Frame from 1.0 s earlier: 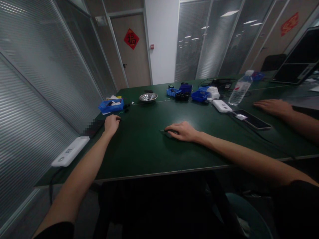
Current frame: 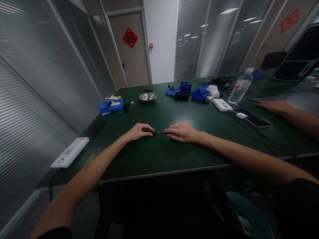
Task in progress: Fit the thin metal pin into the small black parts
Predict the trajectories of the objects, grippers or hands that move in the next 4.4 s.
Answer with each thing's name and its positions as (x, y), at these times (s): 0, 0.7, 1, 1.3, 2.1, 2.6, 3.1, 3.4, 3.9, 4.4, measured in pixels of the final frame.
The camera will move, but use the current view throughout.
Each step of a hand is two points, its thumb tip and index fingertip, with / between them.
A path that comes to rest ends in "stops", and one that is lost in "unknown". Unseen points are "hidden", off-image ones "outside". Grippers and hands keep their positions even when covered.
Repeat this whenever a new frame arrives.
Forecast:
black-handled tool with thin metal pin: (165, 132) (164, 132) (164, 132) (164, 131) (165, 132) (164, 130) (169, 127) stops
small black plastic part: (154, 134) (154, 134) (154, 135) (154, 135) (155, 135) (156, 134) (157, 134) (159, 135) (141, 124) (124, 122)
left hand: (152, 135)/(155, 132) (153, 135)/(155, 133) (152, 135)/(155, 133) (152, 135)/(155, 134) (153, 136)/(156, 133) (154, 136)/(157, 132) (155, 136)/(157, 134) (157, 137)/(161, 134) (141, 127)/(142, 124) (123, 122)/(122, 122)
right hand: (170, 137)/(163, 133) (169, 136)/(162, 132) (168, 134)/(162, 131) (168, 133)/(162, 130) (168, 134)/(163, 132) (168, 133)/(162, 130) (170, 127)/(167, 126) stops

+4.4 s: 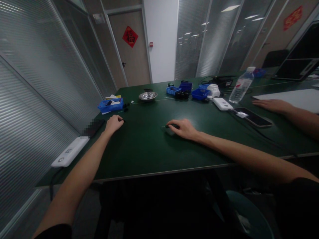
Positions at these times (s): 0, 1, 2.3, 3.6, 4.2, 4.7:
black-handled tool with thin metal pin: (169, 126) (169, 127) (169, 127) (166, 130) (165, 132) (164, 133)
small black plastic part: hidden hidden (120, 122) (152, 132) (155, 134) (159, 136)
left hand: (123, 121)/(122, 121) (121, 123)/(121, 121) (119, 123)/(120, 119) (150, 133)/(152, 130) (154, 135)/(156, 133) (157, 137)/(160, 134)
right hand: (170, 127)/(167, 125) (170, 127)/(167, 126) (169, 128)/(167, 126) (169, 133)/(163, 129) (169, 136)/(163, 133) (169, 137)/(163, 133)

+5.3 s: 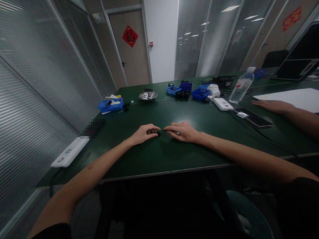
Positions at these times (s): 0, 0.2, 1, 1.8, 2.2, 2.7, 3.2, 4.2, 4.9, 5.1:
small black plastic part: (159, 134) (159, 134) (159, 134) (152, 132) (154, 131) (153, 131) (128, 122) hidden hidden hidden
left hand: (158, 136)/(161, 131) (158, 135)/(161, 129) (157, 136)/(160, 128) (152, 133)/(154, 131) (153, 131)/(159, 130) (152, 133)/(156, 131) (126, 124)/(129, 122) (115, 121)/(117, 120) stops

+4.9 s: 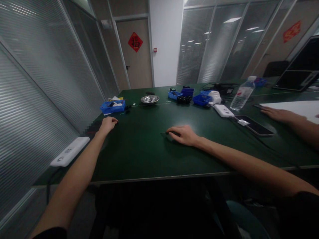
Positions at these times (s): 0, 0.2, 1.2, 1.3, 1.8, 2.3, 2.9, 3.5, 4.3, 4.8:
small black plastic part: hidden hidden (117, 123) (118, 123) (144, 128) (158, 139) stops
left hand: (116, 123)/(118, 122) (116, 123)/(118, 122) (116, 123)/(116, 122) (117, 122)/(116, 122) (143, 128)/(144, 127) (156, 139)/(159, 137) (155, 139)/(158, 138) (155, 139)/(159, 137) (156, 138)/(161, 132) (156, 138)/(159, 137)

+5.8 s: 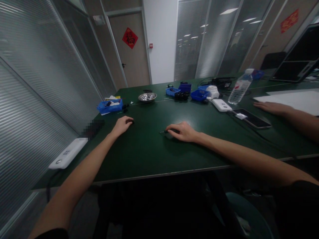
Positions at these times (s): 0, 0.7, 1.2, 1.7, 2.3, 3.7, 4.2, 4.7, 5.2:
small black plastic part: (133, 121) (115, 121) hidden hidden hidden hidden hidden hidden hidden
small black plastic part: hidden hidden hidden (116, 122) (137, 123) (157, 137) stops
left hand: (132, 123)/(133, 120) (115, 122)/(114, 120) (114, 122)/(115, 119) (115, 122)/(115, 121) (135, 124)/(137, 122) (154, 137)/(156, 136) (156, 138)/(158, 135) (154, 137)/(157, 135) (155, 136)/(160, 132)
right hand: (170, 132)/(166, 131) (169, 133)/(166, 131) (170, 133)/(166, 131) (169, 133)/(166, 131) (169, 135)/(163, 130) (169, 139)/(164, 134) (168, 139)/(163, 133) (169, 132)/(167, 128) (169, 131)/(167, 128)

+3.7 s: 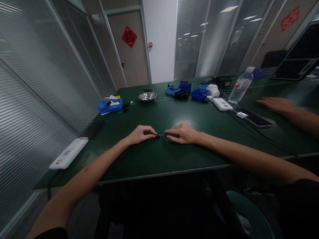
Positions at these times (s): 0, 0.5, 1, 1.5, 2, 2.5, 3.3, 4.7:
black-handled tool with thin metal pin: (167, 135) (166, 133) (170, 130) (170, 129) (170, 129) (169, 130) (169, 130) (169, 135)
small black plastic part: (158, 137) (158, 137) (157, 135) (157, 134) (148, 131) (124, 122) hidden hidden
left hand: (155, 137)/(157, 135) (156, 138)/(159, 135) (155, 136)/(158, 135) (155, 136)/(160, 132) (146, 132)/(151, 131) (123, 123)/(124, 120) (116, 122)/(116, 119) (155, 139)/(158, 136)
right hand: (170, 138)/(164, 134) (168, 138)/(163, 133) (170, 131)/(167, 128) (170, 130)/(167, 128) (169, 131)/(167, 128) (169, 131)/(167, 128) (169, 132)/(167, 128) (170, 138)/(164, 134)

